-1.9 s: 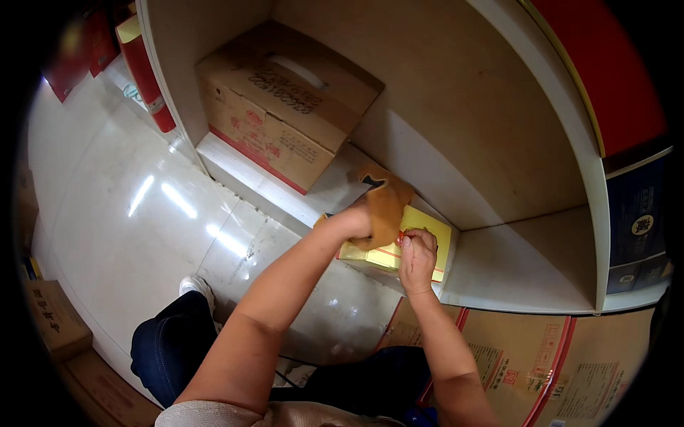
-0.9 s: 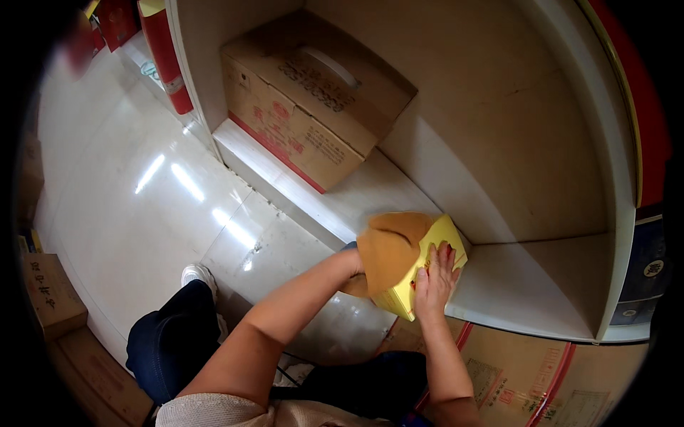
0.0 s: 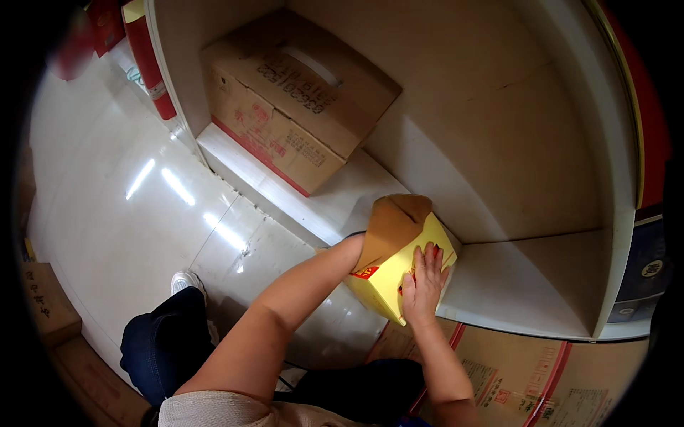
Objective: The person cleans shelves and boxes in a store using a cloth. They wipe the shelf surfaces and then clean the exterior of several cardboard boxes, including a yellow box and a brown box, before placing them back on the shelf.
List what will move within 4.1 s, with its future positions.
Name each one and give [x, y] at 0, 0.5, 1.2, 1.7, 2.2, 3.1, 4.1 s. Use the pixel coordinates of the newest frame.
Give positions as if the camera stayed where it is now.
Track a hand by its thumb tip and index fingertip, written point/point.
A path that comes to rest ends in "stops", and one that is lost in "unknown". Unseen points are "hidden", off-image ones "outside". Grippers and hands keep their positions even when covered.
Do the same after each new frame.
orange and grey cleaning cloth: [393, 226] [352, 251] [363, 263] [432, 303] [430, 252] [411, 263] [382, 289]
yellow box with red handle: [403, 269] [400, 268] [416, 248] [433, 245] [410, 243] [412, 240] [415, 248]
left hand: [421, 225]/[423, 221] [387, 240]/[380, 238] [388, 261]/[401, 245] [424, 249]/[423, 221] [406, 252]/[415, 238] [403, 243]/[419, 225] [389, 262]/[402, 239]
right hand: [405, 276]/[418, 250] [408, 270]/[418, 246] [414, 248]/[428, 229] [464, 318]/[460, 294] [426, 259]/[426, 243] [418, 264]/[409, 247] [382, 281]/[387, 271]

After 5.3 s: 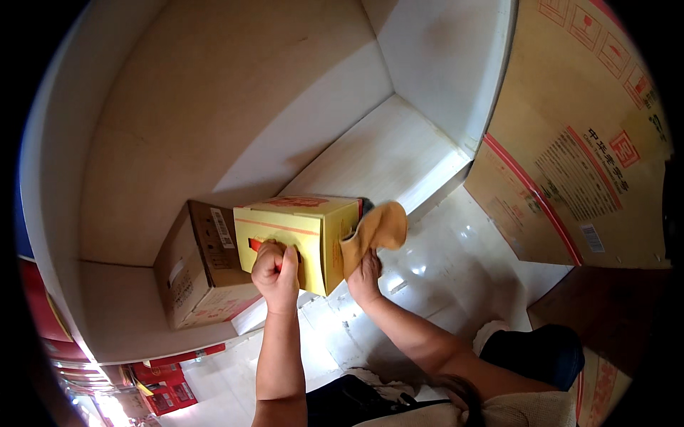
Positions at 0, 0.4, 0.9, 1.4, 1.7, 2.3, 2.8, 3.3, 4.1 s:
orange and grey cleaning cloth: [374, 232] [368, 199] [369, 220] [320, 170] [331, 170] [377, 202] [360, 206] [328, 198] [304, 182]
left hand: [288, 250]/[279, 269] [293, 269]/[280, 287] [287, 273]/[272, 285] [291, 275]/[272, 286] [288, 263]/[270, 275] [283, 244]/[271, 242] [273, 248]/[272, 232] [256, 241]/[258, 228] [259, 236]/[261, 222]
right hand: [349, 247]/[359, 227] [358, 185]/[343, 191] [361, 235]/[355, 228] [298, 184]/[298, 187] [325, 180]/[326, 182] [360, 211]/[366, 199] [350, 202]/[346, 204] [313, 192]/[323, 206] [292, 174]/[284, 189]

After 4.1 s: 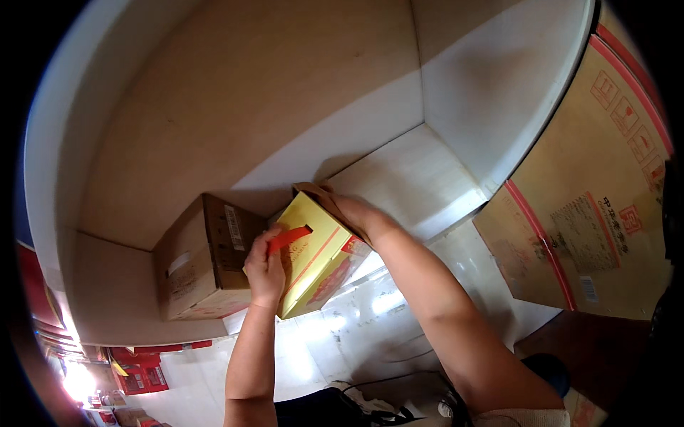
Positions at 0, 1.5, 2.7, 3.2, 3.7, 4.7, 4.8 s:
orange and grey cleaning cloth: [324, 199] [452, 193] [404, 266] [387, 278] [453, 228] [331, 306] [316, 312]
yellow box with red handle: [314, 254] [315, 256] [311, 260] [347, 215] [420, 157] [426, 160] [426, 160]
left hand: [273, 246]/[276, 232] [271, 248]/[275, 234] [260, 239]/[266, 230] [302, 173]/[299, 162] [407, 114]/[390, 110] [338, 335]/[335, 326] [324, 337]/[319, 329]
right hand: [314, 189]/[302, 202] [453, 215]/[462, 204] [410, 251]/[399, 243] [400, 267]/[385, 260] [476, 217]/[458, 204] [343, 284]/[323, 284] [344, 285]/[325, 283]

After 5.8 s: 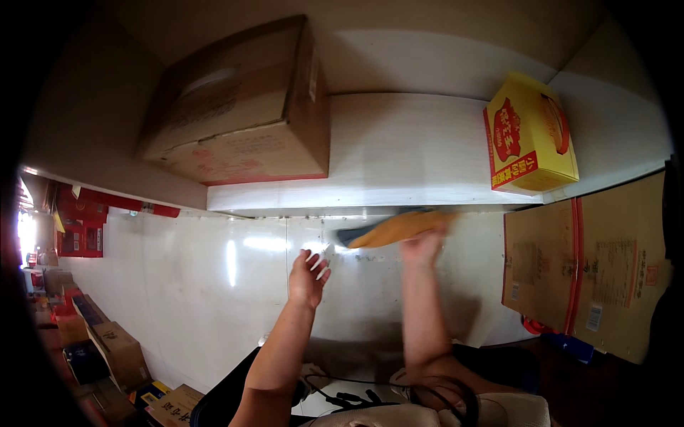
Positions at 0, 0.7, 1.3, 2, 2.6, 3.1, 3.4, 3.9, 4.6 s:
orange and grey cleaning cloth: [395, 227] [352, 217] [346, 215] [254, 210] [301, 218] [268, 222] [285, 202] [295, 184] [297, 211]
brown cardboard box with white handle: [239, 108] [239, 108] [239, 108] [239, 108] [239, 108] [239, 108] [239, 108] [240, 111] [254, 129]
left hand: [299, 251]/[309, 251] [297, 243]/[304, 241] [319, 221]/[343, 219] [231, 209]/[252, 183] [268, 215]/[288, 198] [247, 221]/[254, 214] [258, 192]/[268, 187] [266, 168]/[285, 163] [267, 196]/[291, 188]
right hand: [436, 216]/[425, 205] [400, 197]/[383, 186] [375, 189]/[354, 193] [418, 168]/[414, 181] [420, 171]/[417, 184] [388, 62]/[387, 72] [243, 73]/[245, 52] [236, 74]/[255, 58] [205, 125]/[240, 107]

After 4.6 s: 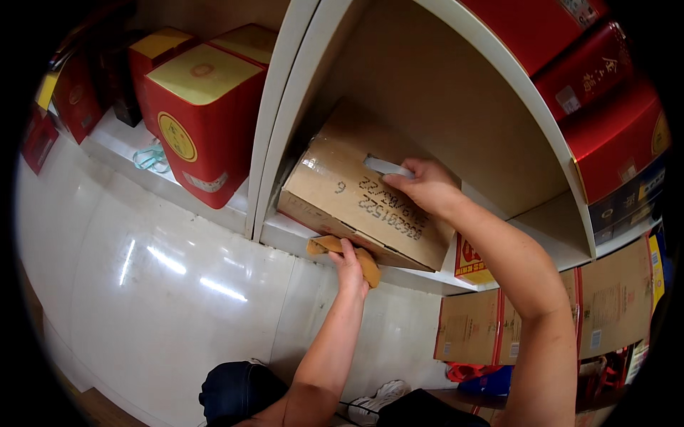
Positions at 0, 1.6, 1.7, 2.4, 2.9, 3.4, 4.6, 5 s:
orange and grey cleaning cloth: [348, 257] [374, 349] [372, 351] [368, 319] [413, 309] [436, 300] [407, 364] [438, 307]
brown cardboard box with white handle: [369, 190] [428, 347] [423, 350] [407, 339] stops
left hand: [340, 238]/[336, 238] [385, 338]/[381, 335] [383, 339]/[379, 338] [379, 308]/[372, 312] [413, 290]/[419, 297] [417, 317]/[415, 305] [364, 361]/[344, 359] [379, 363]/[364, 348]
right hand: [386, 179]/[397, 181] [470, 353]/[470, 364] [465, 352]/[465, 362] [440, 337]/[438, 346] [424, 339]/[422, 339] [440, 302]/[443, 287] [414, 370]/[410, 368] [423, 330]/[419, 321]

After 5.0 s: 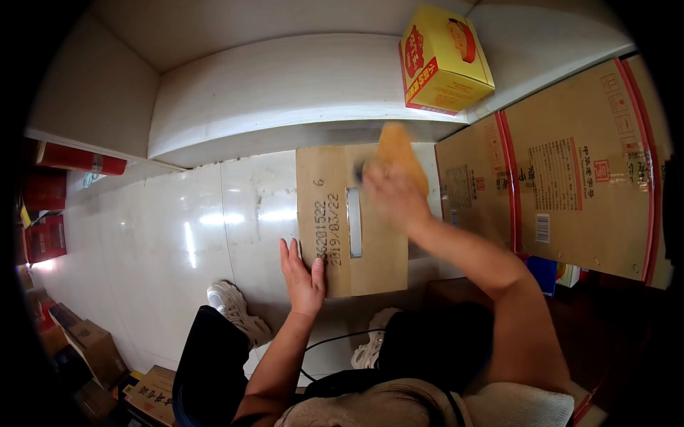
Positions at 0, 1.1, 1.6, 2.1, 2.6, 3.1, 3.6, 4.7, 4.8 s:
orange and grey cleaning cloth: [397, 160] [384, 224] [319, 170] [272, 166] [238, 197] [305, 193] [297, 247] [295, 222] [290, 225]
left hand: [317, 260]/[291, 242] [306, 236]/[288, 215] [293, 198]/[294, 185] [261, 185]/[277, 163] [236, 184]/[244, 164] [326, 187]/[323, 177] [297, 231]/[288, 223] [292, 208]/[283, 188] [284, 214]/[276, 193]
right hand: [380, 201]/[371, 188] [393, 237]/[397, 216] [334, 155]/[327, 147] [295, 133]/[297, 111] [270, 205]/[269, 166] [361, 220]/[372, 190] [361, 216]/[373, 189] [363, 220]/[368, 223] [368, 213]/[372, 221]

